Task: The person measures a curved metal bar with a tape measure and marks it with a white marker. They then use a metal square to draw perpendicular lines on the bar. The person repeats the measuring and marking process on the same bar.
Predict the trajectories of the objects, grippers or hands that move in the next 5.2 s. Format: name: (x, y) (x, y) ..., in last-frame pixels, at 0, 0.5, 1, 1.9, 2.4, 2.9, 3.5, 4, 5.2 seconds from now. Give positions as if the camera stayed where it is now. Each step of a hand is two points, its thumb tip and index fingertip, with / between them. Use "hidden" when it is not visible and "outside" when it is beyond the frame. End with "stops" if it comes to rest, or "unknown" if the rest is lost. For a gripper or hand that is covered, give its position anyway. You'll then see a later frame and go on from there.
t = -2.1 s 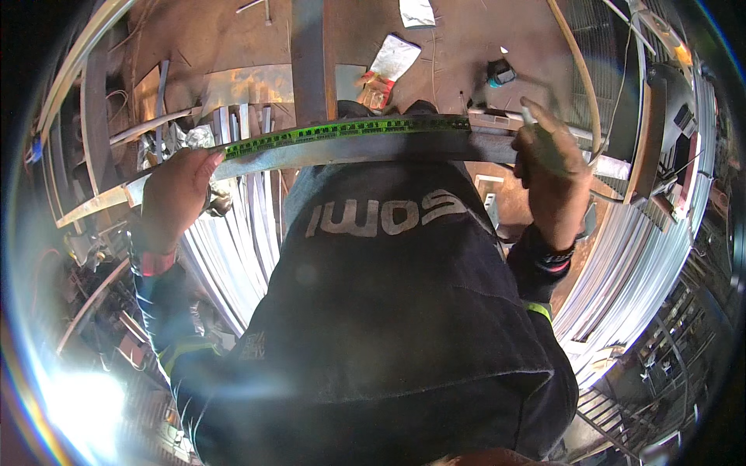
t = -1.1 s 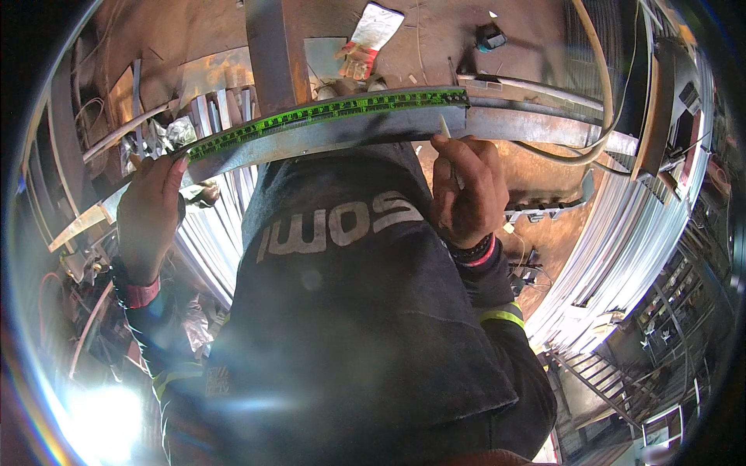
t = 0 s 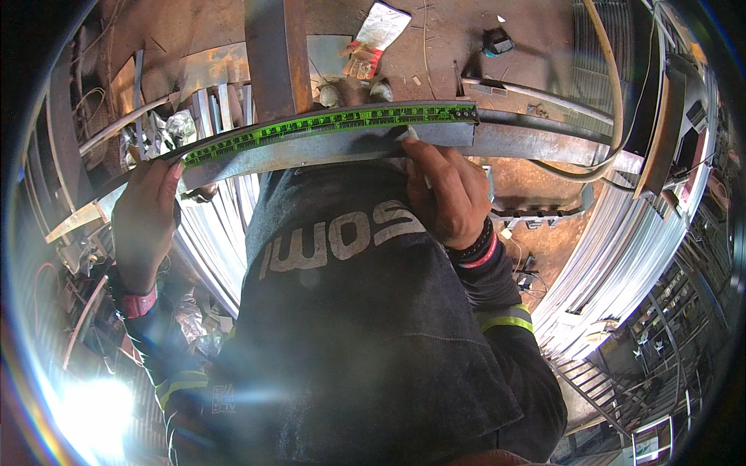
green tape measure: (321, 122) (320, 123) (320, 122) (315, 119) (319, 120) (314, 123) (313, 123) (314, 123) (293, 134)
white marker: (414, 136) (416, 138) (412, 136) (353, 151) (351, 146) (354, 140) (354, 157) (351, 139) (310, 165)
left hand: (172, 168)/(170, 169) (171, 172)/(168, 167) (171, 170)/(168, 169) (182, 166)/(173, 170) (176, 168)/(177, 153) (180, 164)/(171, 173) (180, 163)/(173, 170) (181, 163)/(174, 169) (182, 168)/(169, 186)
right hand: (406, 163)/(411, 137) (414, 164)/(416, 141) (407, 163)/(412, 137) (358, 189)/(349, 153) (358, 189)/(344, 150) (361, 182)/(349, 144) (354, 195)/(347, 156) (356, 181)/(346, 143) (324, 209)/(301, 173)

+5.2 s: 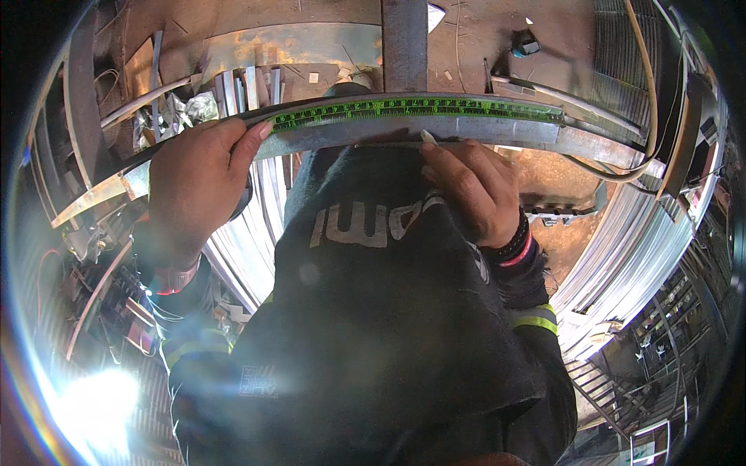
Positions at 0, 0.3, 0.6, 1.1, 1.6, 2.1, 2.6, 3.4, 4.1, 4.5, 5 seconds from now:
white marker: (428, 137) (410, 140) (413, 135) (408, 133) (420, 132) (429, 132) (426, 127) (442, 125) (405, 120) (406, 135) (406, 118)
left hand: (262, 126)/(235, 148) (260, 125)/(238, 140) (267, 121)/(245, 136) (268, 120)/(245, 137) (264, 118)/(247, 131) (266, 118)/(249, 129) unknown
right hand: (431, 182)/(426, 143) (414, 185)/(406, 148) (414, 179)/(409, 145) (412, 178)/(406, 141) (426, 177)/(417, 141) (430, 175)/(424, 140) (426, 168)/(423, 135) (435, 164)/(437, 131) (409, 164)/(401, 126) (413, 169)/(405, 133) (408, 157)/(402, 127)

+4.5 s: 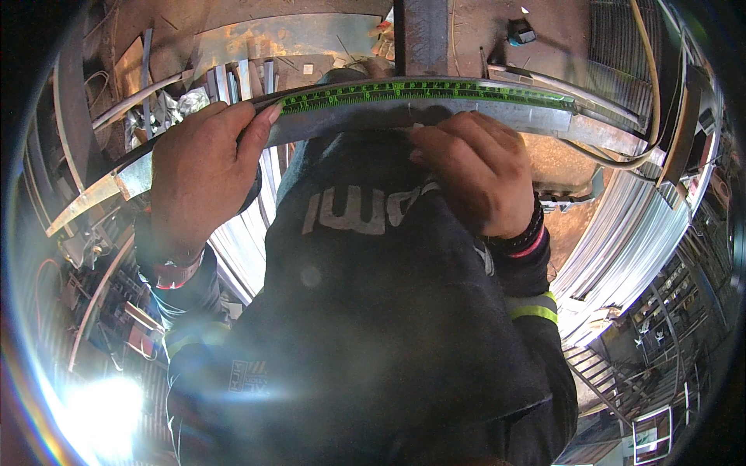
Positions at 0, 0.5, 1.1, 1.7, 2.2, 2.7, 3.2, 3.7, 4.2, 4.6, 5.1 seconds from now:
green tape measure: (406, 90) (409, 91) (399, 91) (388, 93) (388, 94) (387, 94) (387, 93) (388, 94) (390, 91) (384, 88) (297, 103)
white marker: (417, 127) (417, 109) (388, 138) (353, 128) (348, 124) (349, 118) (349, 122) (391, 117) (433, 114) (441, 98) (378, 113)
left hand: (267, 114)/(244, 130) (268, 113)/(246, 130) (272, 113)/(246, 137) (281, 112)/(247, 141) (277, 112)/(247, 142) (279, 113)/(245, 141) (280, 113)/(249, 139) (279, 115)/(248, 141) (279, 111)/(252, 132) (255, 126)/(232, 133) (161, 159)/(146, 170)
right hand: (425, 162)/(417, 125) (419, 150)/(414, 118) (407, 187)/(389, 148) (372, 178)/(349, 137) (367, 178)/(344, 134) (367, 168)/(344, 127) (365, 171)/(346, 131) (370, 171)/(352, 142) (433, 149)/(431, 121) (461, 120)/(451, 99) (487, 125)/(487, 105)

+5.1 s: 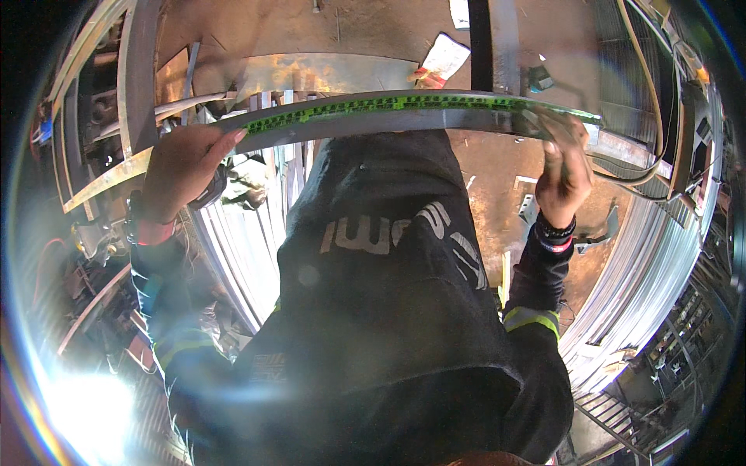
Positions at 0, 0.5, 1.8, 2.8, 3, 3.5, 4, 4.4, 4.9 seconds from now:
green tape measure: (402, 103) (394, 111) (384, 117) (386, 117) (386, 117) (381, 115) (362, 113) stops
white marker: (463, 122) (412, 132) (394, 126) (395, 125) (391, 124) (389, 149) (340, 130) stops
right hand: (543, 134)/(542, 119) (423, 175)/(413, 134) (406, 174)/(393, 129) (409, 176)/(395, 127) (406, 177)/(391, 128) (401, 192)/(391, 149) (357, 174)/(338, 134) stops

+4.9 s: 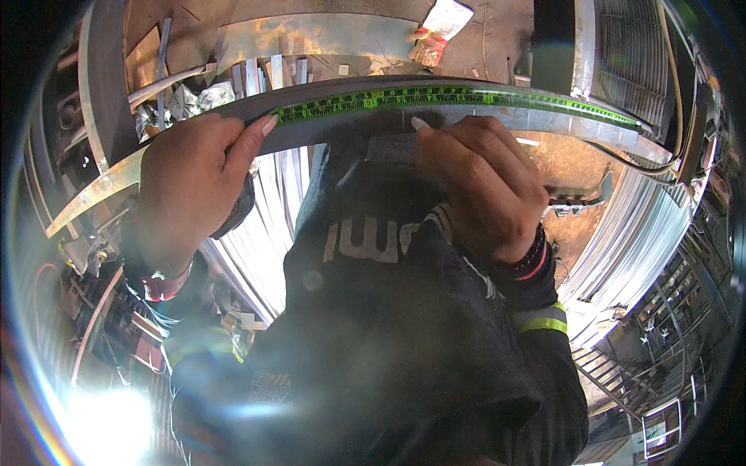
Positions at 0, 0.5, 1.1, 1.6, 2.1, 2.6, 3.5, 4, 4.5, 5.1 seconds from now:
green tape measure: (429, 96) (431, 95) (421, 81) (470, 242) (516, 226) (460, 218) (468, 219) (472, 219) (537, 218) (657, 216)
white marker: (420, 125) (408, 114) hidden hidden hidden hidden hidden hidden hidden hidden
L-shaped metal square: (527, 142) (527, 142) (527, 142) (527, 142) (527, 142) (527, 142) (514, 143) (491, 148) (479, 148) (437, 151)
left hand: (264, 121)/(231, 153) (264, 121)/(234, 152) (247, 156)/(234, 168) (510, 266)/(518, 207) (540, 210)/(528, 203) (500, 137)/(502, 134) (499, 136)/(492, 124) (481, 132)/(475, 122) (408, 137)/(411, 131) (410, 141)/(408, 124)
right hand: (436, 173)/(428, 132) (424, 176)/(413, 124) (412, 280)/(418, 270) (475, 297)/(485, 246) (527, 243)/(526, 227) (488, 228)/(482, 222) (493, 226)/(491, 220) (491, 224)/(486, 218) (481, 204)/(474, 198) (651, 207)/(637, 206)

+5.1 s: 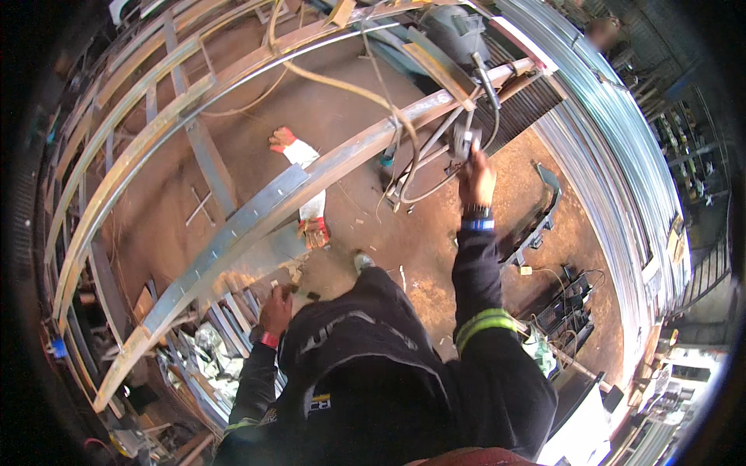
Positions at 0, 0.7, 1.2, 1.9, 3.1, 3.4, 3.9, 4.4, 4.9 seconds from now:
green tape measure: (463, 142) (430, 93) (430, 93) (430, 93) (430, 93) (430, 93) (430, 93) (430, 93) hidden
white marker: hidden hidden hidden (362, 213) (290, 171) (287, 169) (326, 215) (305, 248) (296, 249)
L-shaped metal square: (282, 288) (247, 242) (256, 181) (260, 178) (253, 164) (253, 166) (255, 161) (242, 181) (233, 199)
left hand: (289, 295)/(282, 286) (231, 285)/(209, 274) (262, 184)/(255, 166) (274, 217)/(264, 182) (276, 222)/(268, 181) (276, 222)/(268, 181) (277, 217)/(268, 179) (261, 232)/(250, 190) (252, 237)/(241, 194)
right hand: (476, 145)/(471, 161) (474, 93)/(468, 109) (306, 223)/(299, 229) (355, 214)/(347, 222) (305, 174)/(289, 166) (303, 170)/(286, 164) (343, 222)/(327, 208) (309, 241)/(302, 244) (299, 244)/(293, 246)

